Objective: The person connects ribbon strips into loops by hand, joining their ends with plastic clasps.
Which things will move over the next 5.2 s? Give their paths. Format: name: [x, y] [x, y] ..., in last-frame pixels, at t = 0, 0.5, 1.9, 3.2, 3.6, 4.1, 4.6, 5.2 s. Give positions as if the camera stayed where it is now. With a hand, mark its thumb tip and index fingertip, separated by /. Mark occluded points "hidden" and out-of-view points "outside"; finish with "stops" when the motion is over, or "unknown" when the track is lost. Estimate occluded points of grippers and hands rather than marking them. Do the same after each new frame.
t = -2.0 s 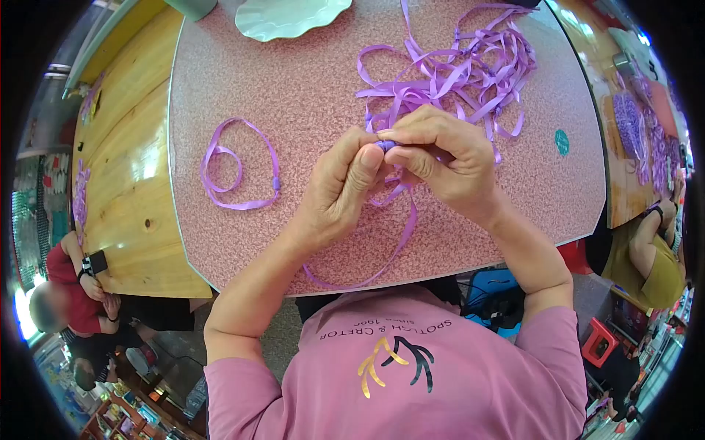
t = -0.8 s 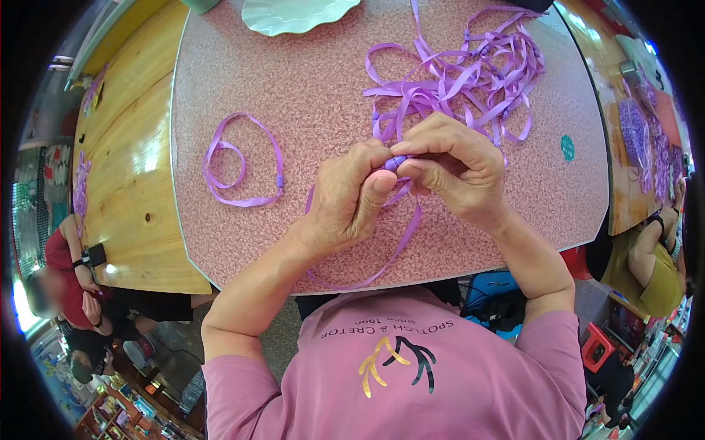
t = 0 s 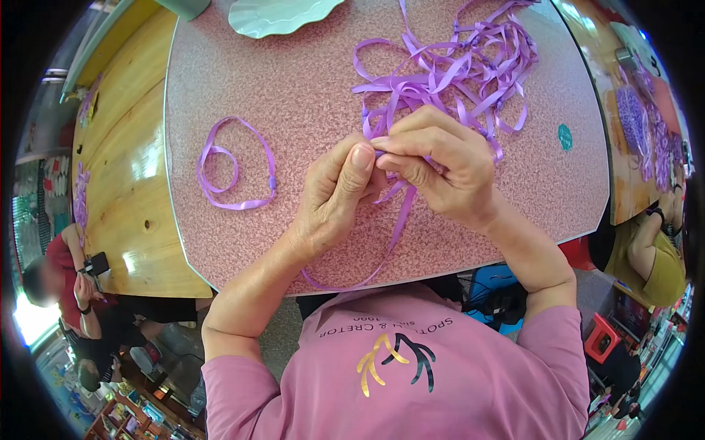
purple ribbon loop with clasp: [401, 218] [398, 213] [258, 181] [189, 119] stops
purple ribbon strip: hidden hidden [446, 83] [413, 95] [453, 77] [422, 96] [400, 110] [403, 113]
small purple plastic clasp: hidden hidden hidden hidden hidden hidden [394, 101] [391, 118]
left hand: [360, 149]/[382, 176] [370, 161]/[379, 153] [150, 144]/[144, 117] [405, 128]/[403, 116] [366, 63]/[338, 44] [311, 16]/[297, 7] [396, 105]/[376, 115] [396, 114]/[385, 127]
right hand: [389, 162]/[386, 146] [396, 157]/[386, 137] [468, 77]/[452, 64] [426, 120]/[412, 108] [460, 78]/[448, 78] [426, 96]/[415, 93] [415, 120]/[415, 106] [414, 130]/[412, 114]

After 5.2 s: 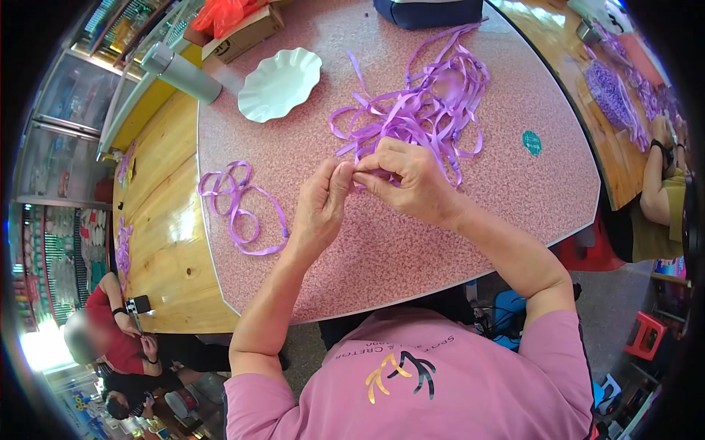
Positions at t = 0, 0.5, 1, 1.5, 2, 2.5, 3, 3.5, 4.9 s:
left hand: [352, 170]/[352, 180] [347, 192]/[340, 187] [349, 186]/[349, 183] [353, 186]/[343, 179] [332, 167]/[345, 164] [348, 175]/[350, 168] [353, 171]/[343, 163] [354, 175]/[353, 169] [353, 176]/[344, 157]
right hand: [365, 178]/[359, 167] [367, 158]/[360, 151] [358, 172]/[360, 179] [360, 169]/[355, 167] [363, 180]/[360, 168] [364, 172]/[364, 167] [366, 162]/[363, 166] [369, 160]/[370, 169] [365, 166]/[361, 163]

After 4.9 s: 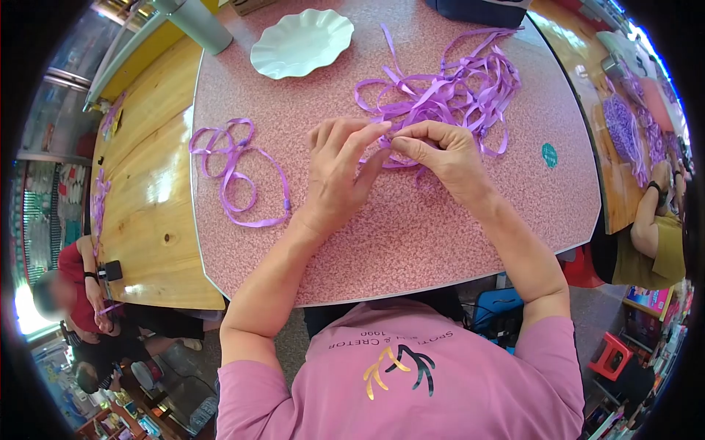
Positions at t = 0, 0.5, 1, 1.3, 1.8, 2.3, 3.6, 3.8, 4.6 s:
purple ribbon strip: [386, 142] [397, 145] [359, 210] [350, 231] [613, 102] [541, 141] [482, 204] [488, 207] [453, 199]
small purple plastic clasp: [384, 142] hidden hidden hidden hidden hidden hidden hidden [428, 217]
left hand: [384, 152]/[382, 130] [391, 157]/[400, 135] [344, 215]/[344, 208] [337, 238]/[345, 218] [552, 134]/[546, 87] [458, 161]/[469, 150] [353, 225]/[344, 211] [341, 197]/[333, 185] [330, 95]/[326, 116]
right hand: [400, 144]/[394, 140] [399, 150]/[388, 150] [378, 220]/[383, 212] [376, 243]/[374, 236] unknown

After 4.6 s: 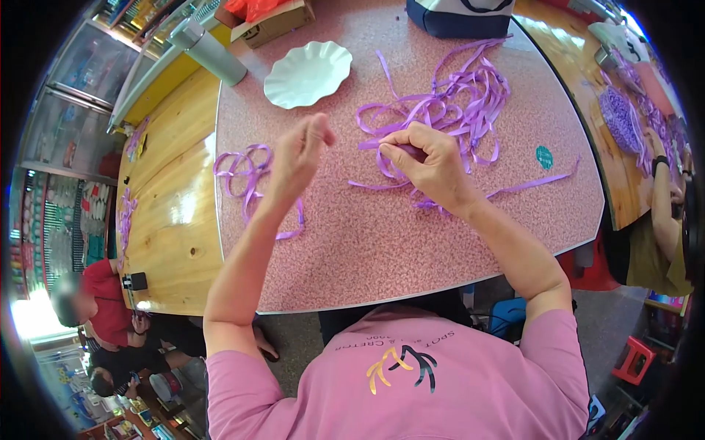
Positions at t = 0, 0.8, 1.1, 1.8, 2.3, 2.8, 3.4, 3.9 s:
purple ribbon strip: [441, 205] [463, 206] [464, 206] [463, 203] stops
small purple plastic clasp: hidden [350, 189] [351, 189] [353, 188] [364, 178] [358, 189] [358, 181] [363, 171]
left hand: [329, 122]/[328, 140] [346, 180]/[350, 192] [355, 185]/[355, 191] [344, 193]/[338, 191] [361, 194]/[355, 186] [346, 172]/[356, 175] [356, 183]/[352, 182] [359, 177]/[357, 173]
right hand: [387, 151]/[390, 146] [367, 195]/[362, 187] [364, 192]/[361, 186] [365, 187]/[366, 187] [367, 179]/[366, 184] [372, 193]/[368, 183] [371, 186]/[371, 179] [373, 172]/[371, 174]

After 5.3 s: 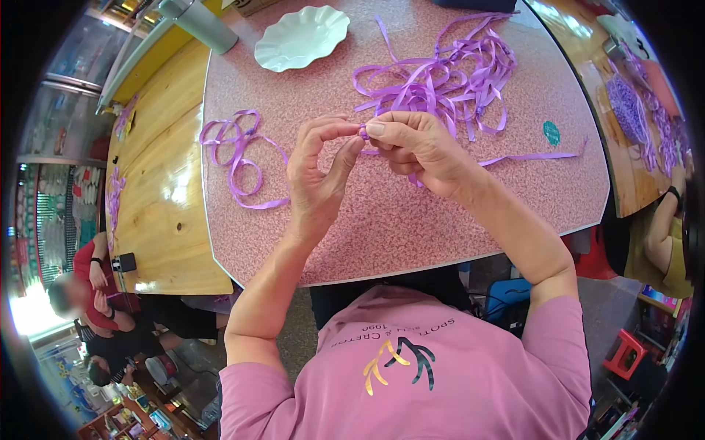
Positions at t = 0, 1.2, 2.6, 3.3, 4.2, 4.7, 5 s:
purple ribbon strip: [480, 164] [462, 163] [464, 160] [464, 161] [418, 183] stops
small purple plastic clasp: [363, 133] [356, 137] [353, 147] [359, 151] [352, 146] [355, 149] [363, 143]
left hand: [361, 144]/[354, 131] [357, 148]/[346, 140] [356, 156]/[350, 150] [359, 158]/[352, 153] [350, 152]/[343, 145] [353, 158]/[345, 150] [348, 158]/[342, 143]
right hand: [376, 125]/[371, 136] [367, 133]/[364, 135] [365, 150]/[362, 146] [373, 155]/[367, 149] [363, 146]/[360, 146] [366, 150]/[362, 147] [370, 141]/[367, 142]

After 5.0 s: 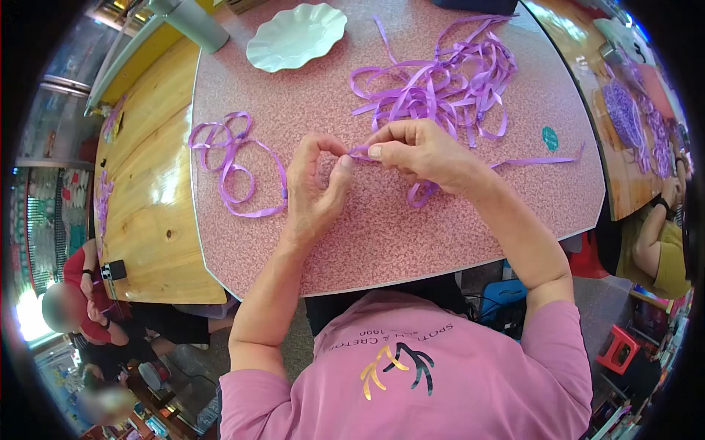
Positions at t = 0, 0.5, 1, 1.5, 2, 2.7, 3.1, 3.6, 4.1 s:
purple ribbon strip: [424, 192] [467, 179] [448, 204] [410, 216] [426, 257] [283, 172] [313, 176] [301, 179] [298, 181]
small purple plastic clasp: [418, 203] [424, 209] [431, 214] [412, 208] hidden hidden hidden [276, 199] [276, 199]
small purple plastic clasp: [365, 151] hidden hidden hidden hidden hidden hidden [316, 207] [316, 207]
left hand: [348, 165]/[342, 150] [360, 226]/[364, 208] [329, 319]/[318, 313] [368, 242]/[364, 222] [382, 264]/[388, 254] [154, 207]/[165, 216] [299, 247]/[302, 238] [364, 231]/[374, 246] [357, 211]/[377, 196]
right hand: [372, 148]/[367, 149] [384, 226]/[383, 220] [369, 308]/[375, 298] [431, 214]/[425, 204] [447, 263]/[445, 255] [598, 178]/[594, 183] [426, 255]/[406, 246] [381, 255]/[374, 238] [388, 238]/[377, 226]

